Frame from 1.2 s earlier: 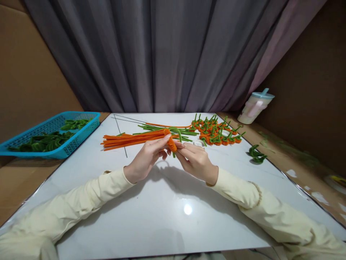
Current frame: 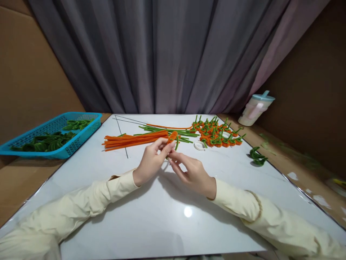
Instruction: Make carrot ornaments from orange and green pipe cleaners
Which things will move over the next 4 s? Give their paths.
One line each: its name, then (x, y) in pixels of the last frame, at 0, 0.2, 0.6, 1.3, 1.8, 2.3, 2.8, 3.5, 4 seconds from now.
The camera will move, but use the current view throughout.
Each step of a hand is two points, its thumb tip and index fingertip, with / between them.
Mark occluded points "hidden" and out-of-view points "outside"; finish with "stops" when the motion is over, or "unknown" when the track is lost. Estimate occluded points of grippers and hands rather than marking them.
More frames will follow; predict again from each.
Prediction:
orange pipe cleaner coil with green stem: (172, 139) (171, 145) (174, 158) (167, 151) (165, 155) (167, 156) (168, 157) (167, 157) (169, 160)
left hand: (174, 143)/(174, 148) (172, 154)/(172, 156) (171, 167)/(173, 165) (168, 147)/(170, 153) (163, 142)/(169, 149) (168, 148)/(169, 152) (170, 148)/(169, 151) (170, 145)/(170, 152) (174, 153)/(168, 165)
right hand: (174, 162)/(169, 160) (181, 162)/(177, 160) (176, 166)/(173, 168) (182, 159)/(181, 159) (170, 171)/(167, 169) (169, 173)/(171, 176) (169, 172)/(172, 174) (169, 170)/(168, 169) (176, 163)/(168, 155)

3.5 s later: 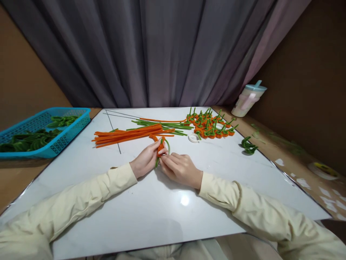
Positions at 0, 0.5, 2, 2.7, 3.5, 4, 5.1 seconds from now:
orange pipe cleaner coil with green stem: (161, 150) (162, 153) (167, 159) (163, 152) (158, 155) (158, 157) (148, 137)
left hand: (163, 138)/(164, 145) (167, 146)/(162, 158) (167, 167)/(160, 165) (166, 145)/(167, 156) (160, 153)/(158, 164) (158, 159)/(161, 170) (144, 132)/(150, 139)
right hand: (163, 163)/(162, 163) (169, 156)/(161, 149) (175, 152)/(171, 153) (174, 158)/(171, 157) (176, 151)/(176, 153) (178, 147)/(177, 148) (178, 149)/(179, 154)

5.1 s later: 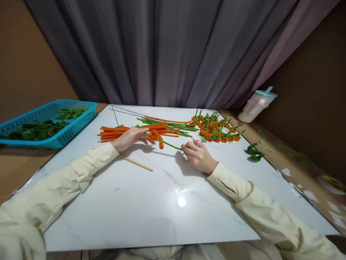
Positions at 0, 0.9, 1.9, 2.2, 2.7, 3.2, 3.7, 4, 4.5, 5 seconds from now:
orange pipe cleaner coil with green stem: (154, 136) (159, 148) (165, 153) (164, 155) (164, 153) (166, 152) (166, 155) (166, 156) (164, 154) (166, 153)
left hand: (151, 130)/(156, 138) (162, 133)/(165, 141) (167, 153)/(166, 159) (164, 156)/(163, 160) (165, 154)/(161, 148) (164, 155)/(162, 156) (164, 157)/(165, 160) (165, 158)/(164, 162) (165, 154)/(164, 155) (167, 153)/(164, 155)
right hand: (184, 150)/(184, 155) (168, 166)/(168, 155) (174, 160)/(171, 160) (170, 163)/(171, 164) (173, 159)/(170, 157) (170, 158)/(167, 151) (175, 158)/(169, 158) (175, 159)/(168, 159) (173, 158)/(168, 147) (176, 156)/(172, 157)

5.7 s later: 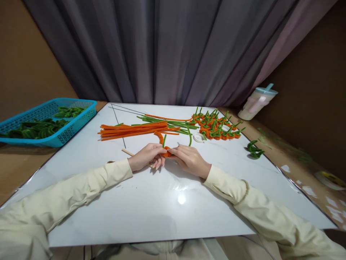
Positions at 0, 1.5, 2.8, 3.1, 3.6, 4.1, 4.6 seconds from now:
left hand: (168, 150)/(166, 155) (172, 147)/(165, 159) (172, 153)/(163, 168) (172, 153)/(163, 168) (172, 148)/(164, 161) (173, 151)/(165, 161) (172, 153)/(170, 154)
right hand: (173, 156)/(168, 153) (171, 157)/(169, 155) (173, 155)/(174, 163) (173, 155)/(174, 162) (169, 155)/(172, 157) (175, 153)/(173, 157) (176, 152)/(172, 148)

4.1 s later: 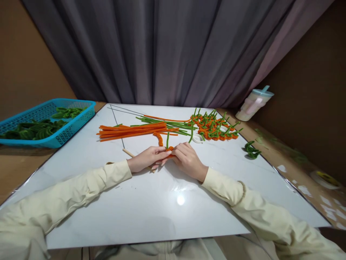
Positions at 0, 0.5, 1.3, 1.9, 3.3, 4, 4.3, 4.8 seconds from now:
orange pipe cleaner coil with green stem: (170, 151) (170, 149) (169, 155) (169, 163) (169, 159) (169, 158) (170, 159) (168, 154)
left hand: (171, 151)/(164, 162) (171, 154)/(169, 155) (171, 155)/(171, 155) (174, 160)/(167, 166) (169, 160)/(168, 162) (168, 160)/(171, 162) (169, 161)/(171, 162) (168, 155)/(168, 157)
right hand: (174, 153)/(172, 158) (174, 153)/(171, 149) (174, 150)/(167, 148) (175, 154)/(170, 155) (176, 151)/(174, 152) (177, 150)/(175, 151) (178, 149)/(176, 152) (175, 149)/(170, 144)

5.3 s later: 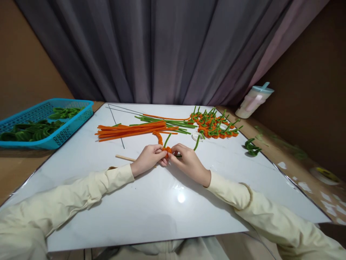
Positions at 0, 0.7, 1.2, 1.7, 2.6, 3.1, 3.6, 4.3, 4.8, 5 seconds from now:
left hand: (169, 152)/(167, 156) (163, 141)/(169, 148) (168, 145)/(169, 147) (169, 147)/(168, 150) (168, 151)/(168, 151) (170, 153)/(169, 154) (170, 155)/(168, 154) (168, 156)/(169, 154) (168, 154)/(169, 150) (168, 154)/(169, 150)
right hand: (170, 153)/(170, 156) (176, 151)/(173, 149) (174, 159)/(169, 154) (173, 153)/(171, 154) (174, 152)/(171, 155) (173, 153)/(170, 156) (172, 155)/(168, 158) (170, 159)/(166, 163) (173, 153)/(169, 157) (172, 152)/(169, 155)

